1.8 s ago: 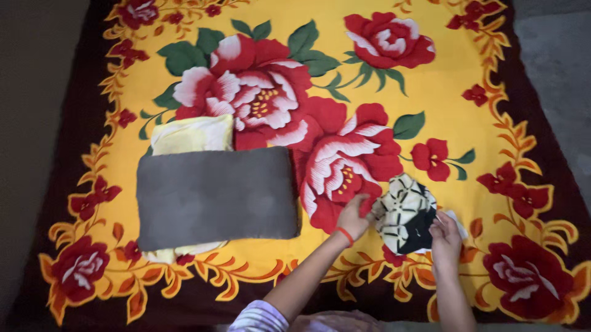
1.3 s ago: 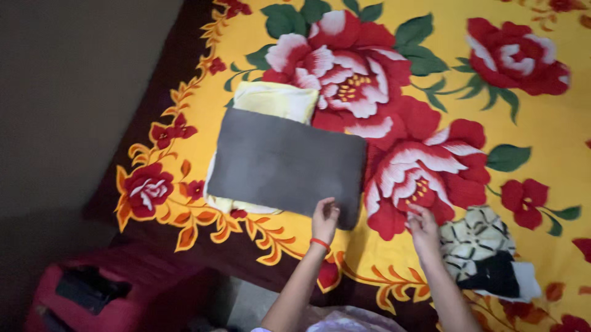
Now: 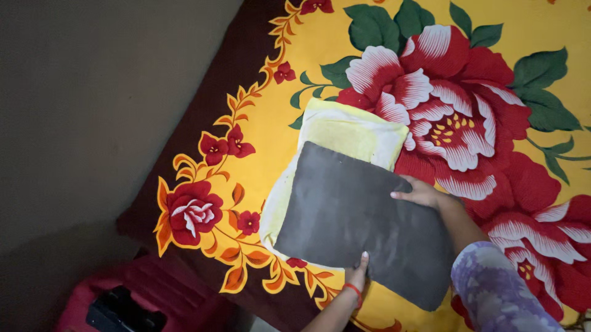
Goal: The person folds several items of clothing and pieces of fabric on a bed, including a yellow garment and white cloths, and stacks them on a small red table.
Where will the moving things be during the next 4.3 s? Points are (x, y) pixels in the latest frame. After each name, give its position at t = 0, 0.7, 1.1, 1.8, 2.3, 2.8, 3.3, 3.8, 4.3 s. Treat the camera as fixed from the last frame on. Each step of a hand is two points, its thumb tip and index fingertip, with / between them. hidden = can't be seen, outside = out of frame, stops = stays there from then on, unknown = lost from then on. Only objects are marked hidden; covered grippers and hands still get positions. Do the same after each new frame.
grey pillow: (368, 224) (374, 229) (365, 262) outside outside outside outside outside outside
left hand: (365, 253)/(358, 263) (364, 257)/(360, 260) (341, 280)/(337, 286) outside outside outside outside outside outside
right hand: (392, 196)/(397, 178) (395, 215)/(414, 197) (382, 248)/(393, 222) (338, 331)/(345, 315) outside outside outside outside outside

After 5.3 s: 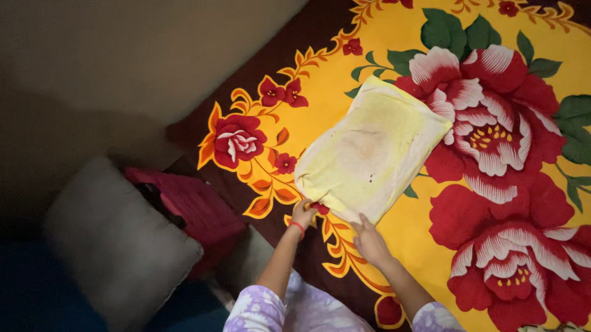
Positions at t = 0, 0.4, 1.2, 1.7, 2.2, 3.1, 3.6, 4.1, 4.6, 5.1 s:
maroon pillow: hidden hidden hidden hidden hidden hidden (327, 176) (322, 179) (318, 190) (337, 189)
left hand: (319, 208)/(313, 199) (315, 196)/(314, 190) (343, 195)/(348, 197) (318, 149)/(317, 153) (314, 161)/(312, 153) (325, 179)/(331, 169) (309, 170)/(302, 163) (318, 161)/(308, 156) (309, 162)/(315, 164) (346, 199)/(350, 196)
right hand: (357, 238)/(353, 223) (364, 228)/(361, 221) (397, 181)/(397, 183) (335, 201)/(341, 187) (357, 172)/(357, 169) (341, 184)/(339, 178) (340, 190)/(337, 185) (363, 212)/(367, 218) (373, 215)/(371, 211) (377, 220)/(374, 219)

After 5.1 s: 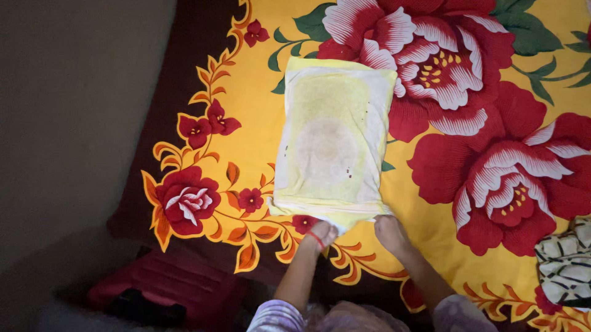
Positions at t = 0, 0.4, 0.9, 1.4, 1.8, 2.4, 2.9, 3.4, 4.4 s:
yellow and white pillowcase: (332, 141) (333, 138) (330, 134) (328, 153) (322, 151) (312, 154) (313, 155) (360, 172) (363, 179)
maroon pillow: (323, 214) (340, 207) (362, 198) (340, 245) (336, 244) (315, 238) (322, 236) (307, 230) (301, 233)
left hand: (337, 216)/(340, 210) (359, 201)/(363, 198) (338, 201)/(336, 197) (313, 240)/(309, 239) (282, 222)/(284, 221) (258, 214)/(253, 209) (263, 200)/(263, 201) (290, 200)/(287, 183) (285, 153)/(285, 159)
right hand: (378, 224)/(375, 222) (375, 208)/(369, 206) (371, 171)/(372, 176) (367, 201)/(374, 203) (298, 158)/(294, 154) (276, 144)/(278, 137) (288, 134)/(295, 134) (384, 147)/(388, 152) (422, 127)/(433, 126)

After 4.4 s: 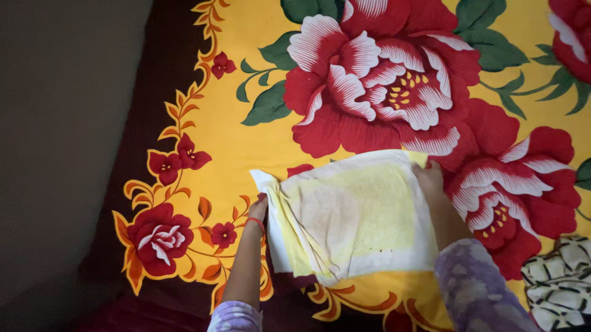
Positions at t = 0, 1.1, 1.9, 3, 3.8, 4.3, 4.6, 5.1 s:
yellow and white pillowcase: (351, 217) (365, 214) (372, 224) (373, 247) (383, 239) (388, 262) (393, 258) (399, 254)
maroon pillow: (288, 279) (282, 272) (278, 261) (271, 251) (275, 246) (274, 263) (275, 250) (274, 252)
left hand: (268, 192)/(269, 197) (245, 209)/(240, 211) (252, 243)/(244, 241) (273, 219)/(275, 210) (274, 199)/(279, 192) (249, 219)/(249, 216) (269, 231)/(266, 217) (319, 275)/(313, 255)
right hand: (409, 163)/(422, 160) (485, 201)/(478, 202) (514, 236)/(504, 225) (389, 201)/(389, 183) (411, 205)/(411, 206) (488, 231)/(481, 229) (440, 229)/(439, 222) (393, 263)/(390, 234)

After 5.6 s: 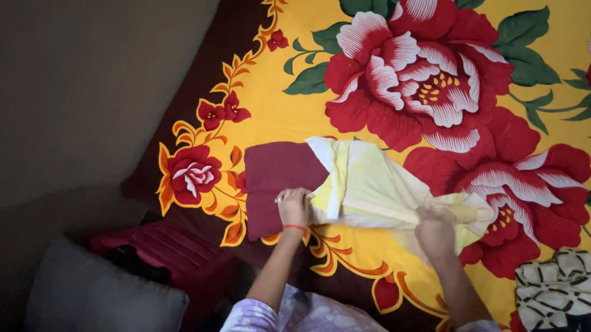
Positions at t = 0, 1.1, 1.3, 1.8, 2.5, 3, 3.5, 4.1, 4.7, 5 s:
yellow and white pillowcase: (392, 196) (442, 211) stops
maroon pillow: (284, 183) (302, 218) (304, 224) (303, 216) (207, 274) outside outside outside stops
left hand: (309, 194)/(308, 196) (277, 233)/(261, 239) (275, 237)/(267, 245) (277, 232)/(271, 230) (158, 289)/(150, 283) outside outside outside outside/(187, 325) (260, 331)/(243, 316)
right hand: (424, 222)/(421, 215) (352, 199)/(352, 185) (332, 190)/(336, 175) (322, 186)/(325, 178) (244, 253)/(246, 243) outside/(76, 326) outside outside/(156, 329) outside/(257, 310) (310, 331)/(306, 307)

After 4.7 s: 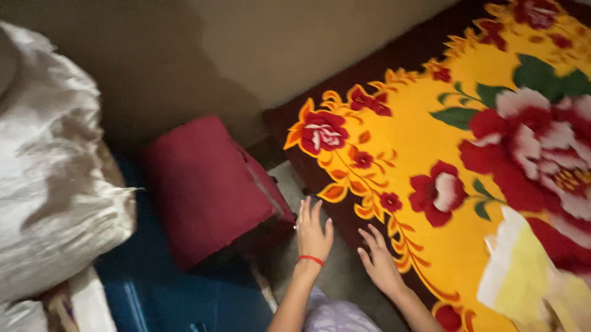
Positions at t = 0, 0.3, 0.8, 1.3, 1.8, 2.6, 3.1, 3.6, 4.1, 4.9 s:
yellow and white pillowcase: (534, 281) (534, 281) (534, 281) (534, 281) (534, 281) (534, 281) (534, 281) (534, 281) (512, 230) (542, 250)
cream and black patterned cloth: hidden outside outside outside outside outside outside (519, 312) (478, 276) (494, 285)
left hand: (328, 221)/(318, 200) (376, 236)/(372, 216) (395, 244)/(396, 229) (427, 256)/(430, 243) (498, 302)/(505, 289) (552, 323)/(554, 312) outside (589, 315)/(577, 293) (519, 257)/(503, 234) (549, 256)/(537, 264)
right hand: (360, 248)/(362, 228) (396, 269)/(402, 250) (417, 275)/(425, 258) (455, 296)/(468, 284) outside outside outside outside (547, 295)/(576, 293) (586, 307)/(586, 297)

